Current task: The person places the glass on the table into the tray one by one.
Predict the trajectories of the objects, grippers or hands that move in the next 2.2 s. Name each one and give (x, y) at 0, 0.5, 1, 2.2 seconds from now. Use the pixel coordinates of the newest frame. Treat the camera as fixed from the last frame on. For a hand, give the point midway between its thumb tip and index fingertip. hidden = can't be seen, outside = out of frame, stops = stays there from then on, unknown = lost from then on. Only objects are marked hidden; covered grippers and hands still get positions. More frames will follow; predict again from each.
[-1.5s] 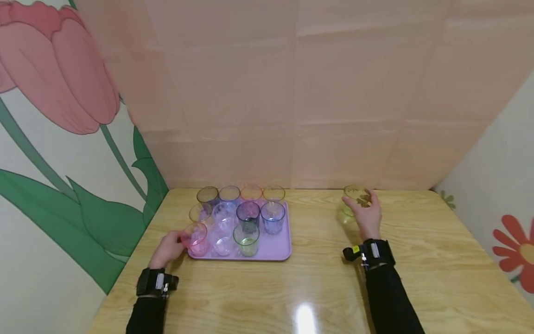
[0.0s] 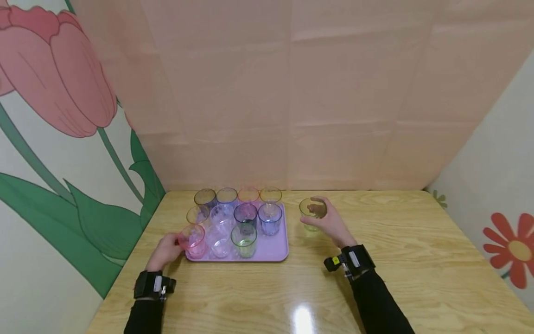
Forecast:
yellow-green glass: (312, 214) (295, 225) (284, 233) (270, 240)
right hand: (321, 207) (304, 221) (292, 230) (284, 237)

